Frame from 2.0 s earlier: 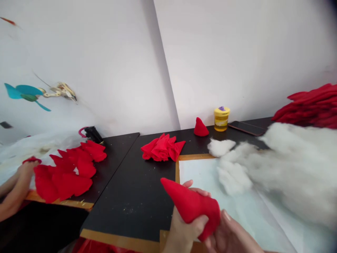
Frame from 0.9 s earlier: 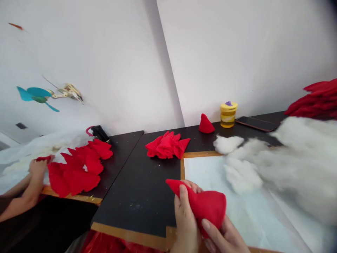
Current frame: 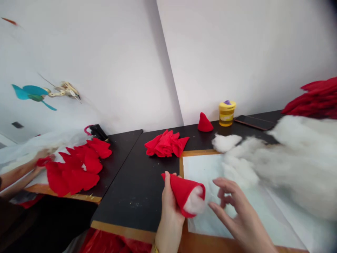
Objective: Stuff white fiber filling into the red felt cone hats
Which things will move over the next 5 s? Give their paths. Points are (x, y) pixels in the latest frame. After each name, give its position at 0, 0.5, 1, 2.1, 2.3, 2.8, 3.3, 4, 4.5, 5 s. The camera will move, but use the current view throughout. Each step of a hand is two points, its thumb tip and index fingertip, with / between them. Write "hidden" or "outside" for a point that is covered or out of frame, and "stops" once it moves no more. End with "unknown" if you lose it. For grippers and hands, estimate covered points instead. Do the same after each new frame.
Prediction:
red felt cone hat: (185, 193) (194, 199) (199, 197) (198, 196) (194, 195) hidden hidden hidden hidden hidden
red felt cone hat: (181, 145) (181, 145) (181, 145) (181, 145) (181, 145) (181, 145) (179, 145) (184, 164) (193, 171) (206, 181)
small white fiber tuft: hidden hidden hidden hidden hidden hidden hidden hidden (229, 173) (227, 184)
left hand: (167, 172)/(174, 176) (188, 181)/(191, 182) unknown
right hand: (213, 202)/(215, 185) (209, 206)/(200, 193) (209, 198)/(203, 194) (214, 195)/(211, 194) (215, 198)/(211, 192) unknown

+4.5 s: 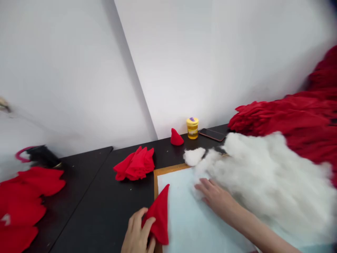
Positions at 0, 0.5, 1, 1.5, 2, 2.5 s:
red felt cone hat: (164, 205) (176, 219) (176, 219) (176, 219) (178, 209) (184, 206)
small white fiber tuft: (199, 188) (197, 205) (169, 198) (206, 237) (226, 251) (204, 216)
right hand: (209, 195)/(197, 188) (202, 197)/(199, 194) (214, 180)/(210, 174) (215, 241)/(207, 244) (223, 240)/(228, 239) (201, 211)/(195, 204)

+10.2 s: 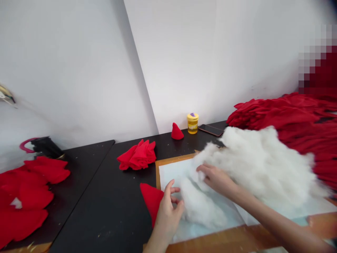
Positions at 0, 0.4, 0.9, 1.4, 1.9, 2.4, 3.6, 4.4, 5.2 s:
red felt cone hat: (152, 200) (152, 200) (152, 200) (152, 200) (152, 200) (152, 200) (152, 200) (168, 210) (174, 182)
white fiber wad: (199, 204) (195, 205) (195, 195) (205, 200) (195, 200) (199, 200) (188, 207) (184, 204) (200, 215)
left hand: (183, 202)/(173, 182) (192, 210)/(183, 186) (188, 206)/(181, 177) (188, 208)/(187, 185) (182, 205)/(188, 187) (185, 206)/(192, 189) (180, 213)/(180, 200) (164, 191)/(169, 189) (183, 195)/(187, 193)
right hand: (208, 177)/(197, 172) (207, 215)/(191, 185) (214, 197)/(197, 183) (227, 213)/(206, 180) (212, 209)/(197, 195) (214, 205)/(203, 190) (192, 213)/(180, 197) (183, 201)/(178, 199) (186, 190)/(181, 197)

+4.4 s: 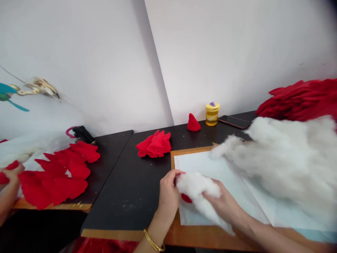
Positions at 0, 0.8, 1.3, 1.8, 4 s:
red felt cone hat: (184, 194) (189, 170) (199, 172) (197, 179) (194, 191)
white fiber wad: (200, 191) (216, 204) (225, 212) (216, 214) hidden
left hand: (179, 178)/(185, 176) (199, 183)/(204, 183) (219, 195)/(221, 197) (204, 169)/(194, 163) (204, 198)/(185, 174)
right hand: (199, 189)/(194, 187) (203, 180)/(197, 185) (202, 188)/(206, 192) (198, 180)/(194, 181) unknown

